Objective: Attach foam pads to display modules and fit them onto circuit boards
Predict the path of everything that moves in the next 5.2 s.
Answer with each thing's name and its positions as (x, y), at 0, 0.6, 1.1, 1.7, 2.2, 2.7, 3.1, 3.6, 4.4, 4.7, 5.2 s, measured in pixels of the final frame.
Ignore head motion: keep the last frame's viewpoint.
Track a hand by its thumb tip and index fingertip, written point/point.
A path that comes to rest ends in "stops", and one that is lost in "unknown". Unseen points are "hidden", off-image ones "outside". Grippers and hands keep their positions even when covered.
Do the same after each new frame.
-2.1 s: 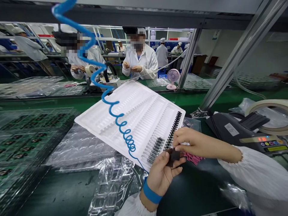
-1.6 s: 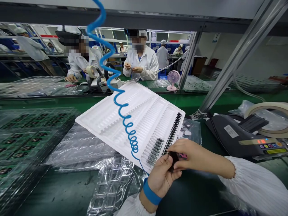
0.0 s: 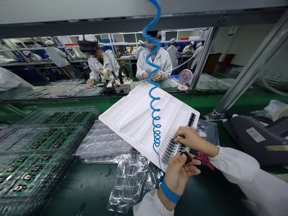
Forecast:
stack of black display modules: (186, 158) (186, 157) (187, 158) (184, 158) (185, 157) (183, 155) (184, 159) (181, 159) (181, 153) (184, 157) (184, 159)
left hand: (184, 152)/(193, 157) (181, 150)/(192, 156) (185, 153)/(192, 157) (183, 154)/(191, 157) (180, 152)/(190, 155) (182, 153)/(188, 155) (181, 155)/(188, 153) (181, 157)/(187, 156) (178, 153)/(185, 150) (179, 153)/(186, 150) (180, 153)/(179, 147)
right hand: (174, 139)/(174, 139) (186, 150)/(188, 155) (186, 168)/(177, 154) (172, 141)/(173, 141) (184, 146)/(186, 151) (181, 154)/(175, 147) (181, 169)/(171, 155) (171, 144)/(172, 142) (186, 147)/(184, 147) (185, 149)/(185, 151) (182, 173)/(172, 153)

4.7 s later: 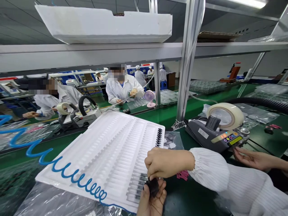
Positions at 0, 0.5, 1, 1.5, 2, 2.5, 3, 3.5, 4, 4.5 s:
stack of black display modules: (153, 187) (152, 190) (150, 191) (152, 192) (156, 197) (152, 200) (153, 194) (153, 193) (153, 200) (155, 199)
black display module: hidden hidden hidden hidden hidden (146, 180) (145, 168) (156, 189) hidden hidden
left hand: (151, 184)/(153, 179) (150, 183)/(146, 178) (147, 185)/(151, 182) (148, 187)/(156, 184) (151, 197)/(157, 180) (153, 198)/(162, 191) (152, 191)/(161, 188) (153, 190)/(161, 186) (152, 196)/(156, 184) (157, 198)/(166, 192)
right hand: (150, 179)/(152, 180) (150, 213)/(140, 189) (153, 213)/(135, 185) (158, 212)/(137, 186) (158, 202)/(138, 194) (145, 179)/(146, 176) (146, 168)/(148, 170) (152, 187)/(154, 188) (155, 206)/(139, 202) (142, 184)/(144, 183)

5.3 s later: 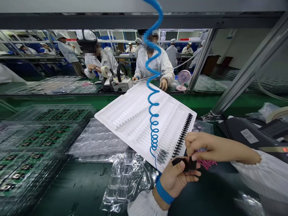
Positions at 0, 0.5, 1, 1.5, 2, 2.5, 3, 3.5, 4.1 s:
stack of black display modules: (182, 164) (188, 175) (190, 176) (182, 165) (183, 164) (184, 168) (189, 176) (181, 165) (183, 163)
black display module: hidden hidden (164, 154) (189, 156) (188, 165) hidden hidden hidden hidden
black display module: hidden hidden hidden hidden hidden hidden (163, 157) (177, 146) (188, 164)
left hand: (183, 161)/(193, 161) (190, 177)/(200, 174) (193, 181)/(204, 179) (183, 163)/(193, 163) (182, 161)/(192, 164) (188, 168)/(191, 160) (189, 179)/(202, 178) (181, 164)/(192, 164) (184, 161)/(191, 163)
right hand: (189, 157)/(191, 161) (178, 154)/(173, 152) (163, 149)/(165, 153) (187, 148)/(188, 154) (185, 157)/(183, 162) (186, 180)/(172, 162) (162, 154)/(164, 156) (177, 144)/(178, 148) (186, 157)/(183, 157)

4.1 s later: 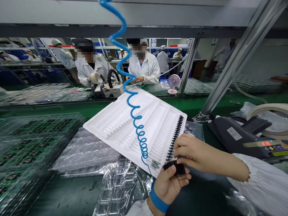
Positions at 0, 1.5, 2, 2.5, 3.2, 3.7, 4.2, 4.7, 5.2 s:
stack of black display modules: (175, 167) (213, 121) hidden hidden hidden hidden hidden hidden hidden
small stack of black display modules: hidden hidden hidden hidden hidden hidden hidden (194, 202) outside
right hand: (177, 162)/(175, 162) (212, 130)/(210, 118) (202, 122)/(201, 118) (203, 121)/(203, 116) (153, 168)/(159, 163) (155, 162)/(156, 163) (164, 152)/(168, 157) (166, 165)/(166, 166) (156, 165)/(155, 165)

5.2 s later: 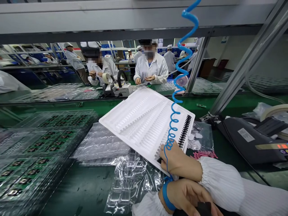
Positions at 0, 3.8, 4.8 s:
small stack of black display modules: (204, 209) (186, 170) (162, 156)
left hand: outside (187, 170)/(192, 173) (164, 154)/(164, 149)
right hand: (164, 160)/(163, 159) (189, 160)/(184, 149) (178, 159)/(175, 145)

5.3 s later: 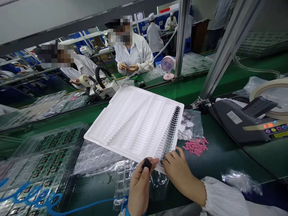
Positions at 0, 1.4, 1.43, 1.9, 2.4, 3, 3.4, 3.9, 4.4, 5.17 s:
small stack of black display modules: (147, 165) (141, 177) (142, 179) (157, 186) (176, 196) (149, 176) (160, 186) (168, 191) (165, 189) (160, 183)
black display module: hidden hidden hidden hidden hidden (165, 157) (171, 190) hidden hidden hidden
left hand: (147, 164)/(151, 158) (135, 173)/(148, 171) (138, 177)/(150, 172) unknown

